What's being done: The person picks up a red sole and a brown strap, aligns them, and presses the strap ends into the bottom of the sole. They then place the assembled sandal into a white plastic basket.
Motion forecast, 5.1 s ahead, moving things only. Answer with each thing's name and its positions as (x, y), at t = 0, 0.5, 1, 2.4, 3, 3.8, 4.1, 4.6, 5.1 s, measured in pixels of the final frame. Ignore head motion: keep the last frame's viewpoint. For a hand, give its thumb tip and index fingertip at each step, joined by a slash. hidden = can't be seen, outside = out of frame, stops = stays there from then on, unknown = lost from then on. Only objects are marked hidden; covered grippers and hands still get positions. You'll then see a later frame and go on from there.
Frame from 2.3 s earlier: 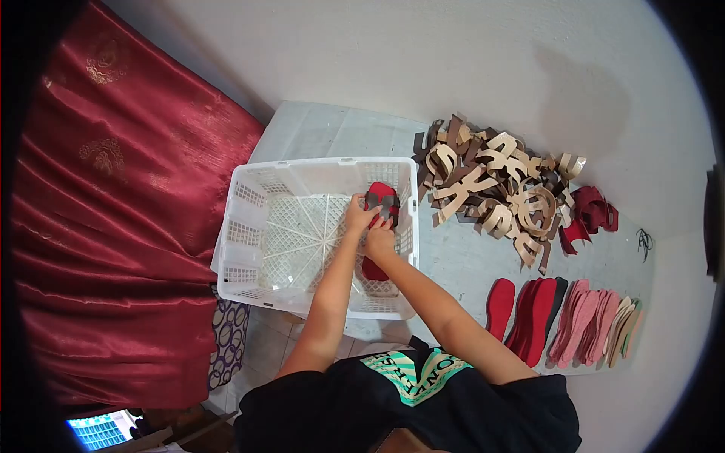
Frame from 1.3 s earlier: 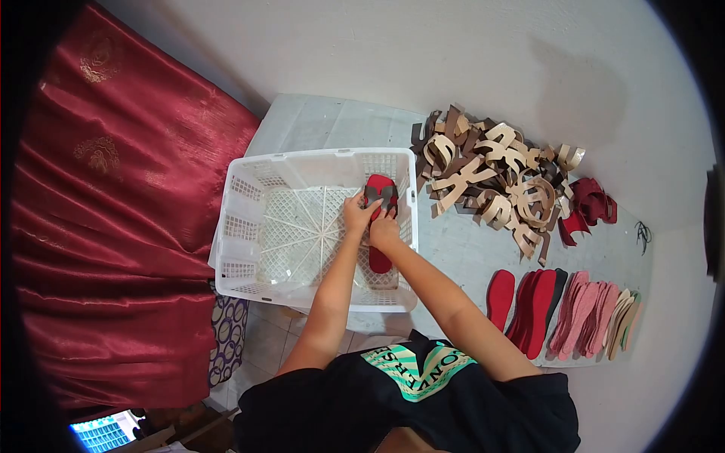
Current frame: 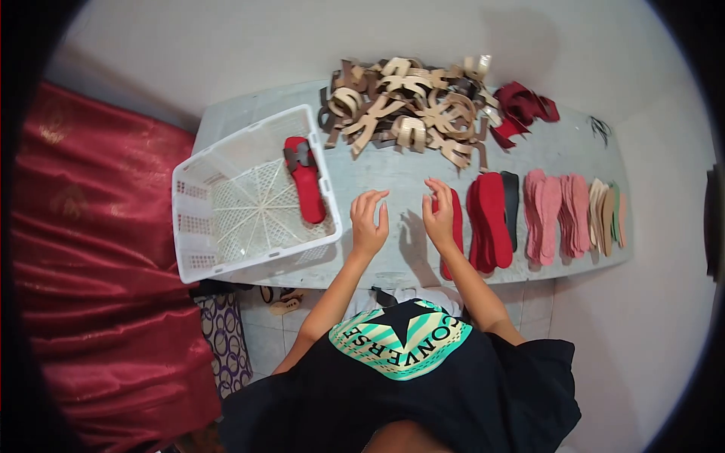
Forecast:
red sole: (454, 230) (445, 233) (442, 232) (363, 169) (331, 159) (336, 156) (330, 155) (356, 164) (395, 177)
brown H-shaped strap: hidden hidden hidden hidden hidden hidden (430, 80) (450, 97) (441, 53)
left hand: (384, 207)/(386, 193) (434, 238)/(436, 233) (439, 241)/(441, 240) (373, 184)/(366, 174) (336, 165)/(329, 157) (340, 166)/(329, 156) (336, 165)/(327, 156) (362, 183)/(354, 165) (406, 199)/(401, 180)
right hand: (427, 198)/(428, 183) (461, 241)/(470, 227) (454, 247)/(464, 236) (413, 196)/(408, 189) (387, 157)/(383, 154) (415, 99)/(414, 97) (438, 63)/(436, 60) (473, 72)/(462, 44) (479, 74)/(468, 45)

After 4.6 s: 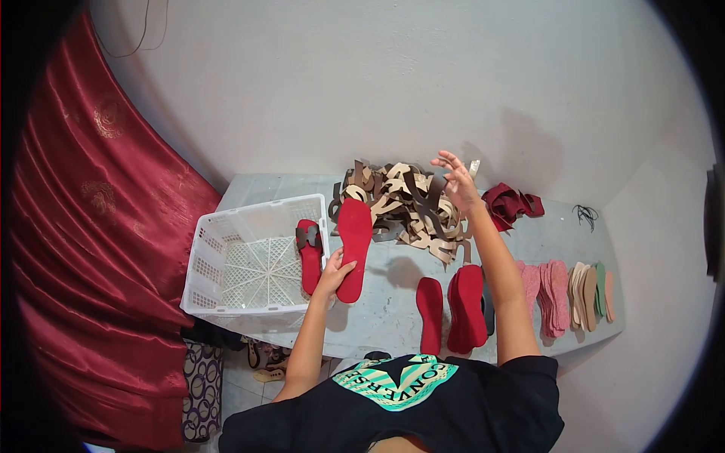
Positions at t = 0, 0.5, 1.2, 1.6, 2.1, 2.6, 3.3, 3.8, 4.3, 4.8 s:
red sole: (355, 250) (386, 266) (391, 292) (390, 297) stops
brown H-shaped strap: (428, 197) (416, 163) (402, 259) (392, 276) (388, 275) stops
left hand: (355, 262)/(351, 248) (387, 277)/(386, 262) (392, 297)/(390, 274) (367, 272)/(391, 277) (387, 284)/(389, 277) stops
right hand: (446, 176)/(440, 154) (442, 178)/(437, 156) (434, 288)/(429, 275) (429, 295)/(421, 284) stops

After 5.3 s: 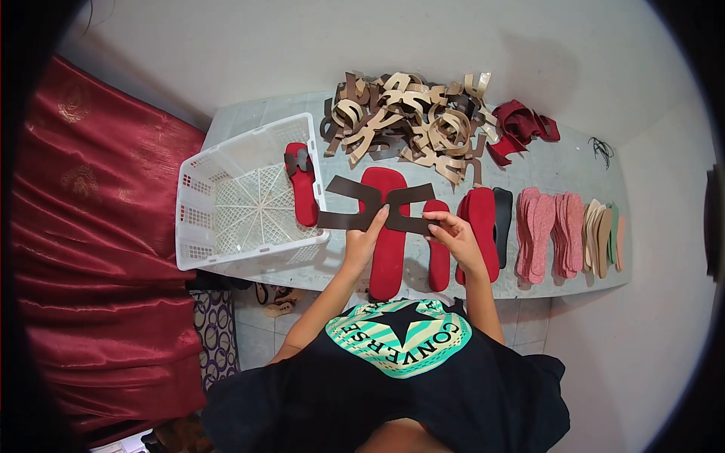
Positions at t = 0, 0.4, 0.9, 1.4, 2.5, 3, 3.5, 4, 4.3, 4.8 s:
red sole: (389, 234) (387, 234) (384, 231) (370, 209) (366, 243) stops
brown H-shaped strap: (383, 206) (382, 206) (380, 203) (382, 194) (382, 239) stops
left hand: (384, 210)/(387, 206) (378, 211)/(382, 205) (377, 207)/(378, 199) (377, 209)/(376, 187) (382, 246)/(388, 229) (382, 264)/(386, 253) stops
right hand: (432, 228)/(425, 216) (433, 229)/(427, 217) (432, 228)/(426, 214) (432, 229)/(430, 215) (404, 249)/(393, 237) (402, 255)/(395, 243) (404, 255)/(395, 244) (410, 255)/(395, 244) (412, 259)/(406, 250) (409, 254)/(408, 249)

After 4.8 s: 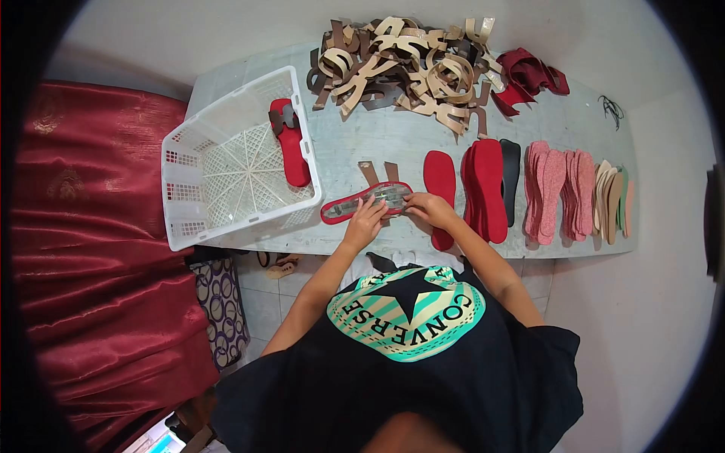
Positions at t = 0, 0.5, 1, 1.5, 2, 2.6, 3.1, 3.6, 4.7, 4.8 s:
right hand: (410, 212)/(409, 206) (406, 204)/(406, 198) (404, 204)/(405, 198) (404, 201)/(407, 191) (405, 202)/(410, 183) (396, 177)/(394, 153) (393, 171)/(394, 163) (396, 178)/(397, 174) (404, 200)/(400, 194) (403, 201)/(400, 195)

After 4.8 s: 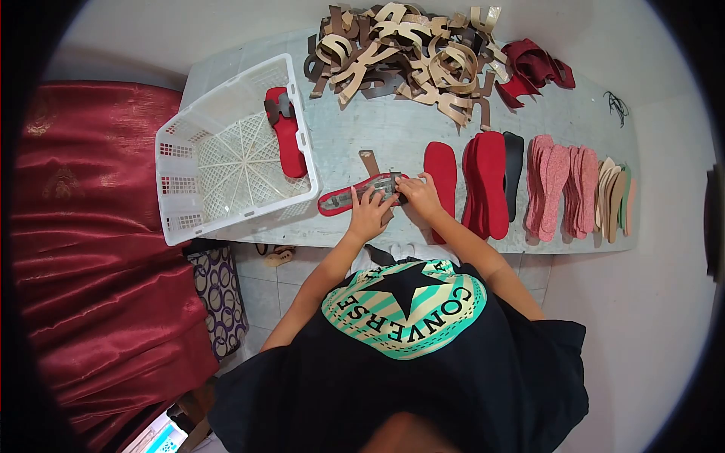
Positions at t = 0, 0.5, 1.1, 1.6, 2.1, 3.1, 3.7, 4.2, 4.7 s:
left hand: (389, 214)/(398, 196) (389, 213)/(398, 196) (390, 211)/(385, 199) (384, 193)/(375, 187) (382, 191)/(375, 185) (383, 192)/(368, 173) (383, 192)/(367, 170) (369, 158)/(357, 147) (375, 160)/(374, 157)
right hand: (403, 194)/(399, 187) (407, 198)/(401, 191) (409, 201)/(400, 190) (406, 199)/(399, 188) (407, 199)/(398, 188) (400, 205)/(385, 193) (398, 207)/(385, 198) stops

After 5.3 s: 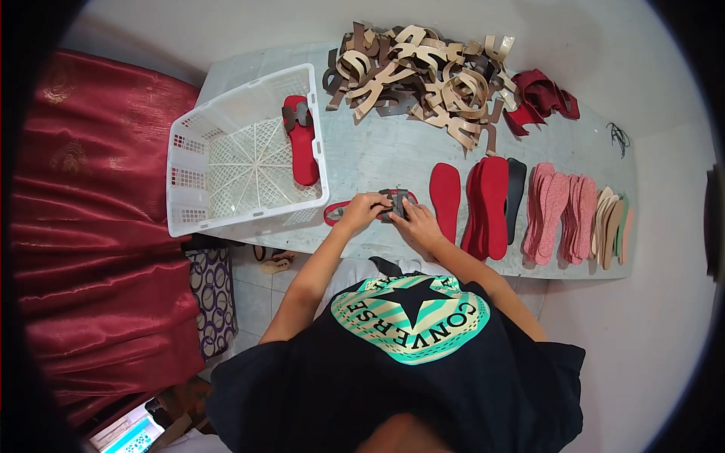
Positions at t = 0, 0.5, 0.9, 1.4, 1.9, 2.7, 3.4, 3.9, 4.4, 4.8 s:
red sole: (370, 210) (371, 209) (370, 209) (370, 209) (370, 209) (370, 208) (380, 204) (382, 205) (373, 196) (283, 145)
brown H-shaped strap: (392, 204) (391, 203) (391, 204) (390, 204) (391, 204) (392, 203) (394, 192) (395, 184) (380, 165) (269, 110)
left hand: (382, 207)/(387, 203) (379, 213)/(386, 210) (380, 216)/(385, 213) (385, 228)/(388, 214) (388, 224)/(391, 206) (393, 223)/(392, 202) (400, 201)/(395, 182) (397, 195)/(392, 182) (381, 166)/(378, 161) (261, 107)/(262, 104)
right hand: (403, 223)/(391, 213) (403, 222)/(392, 213) (403, 224)/(392, 214) (405, 223)/(397, 210) (411, 218)/(401, 204) (408, 223)/(402, 203) (411, 192)/(404, 184) (403, 189)/(402, 169) (421, 155)/(426, 142) (382, 176)/(380, 165)

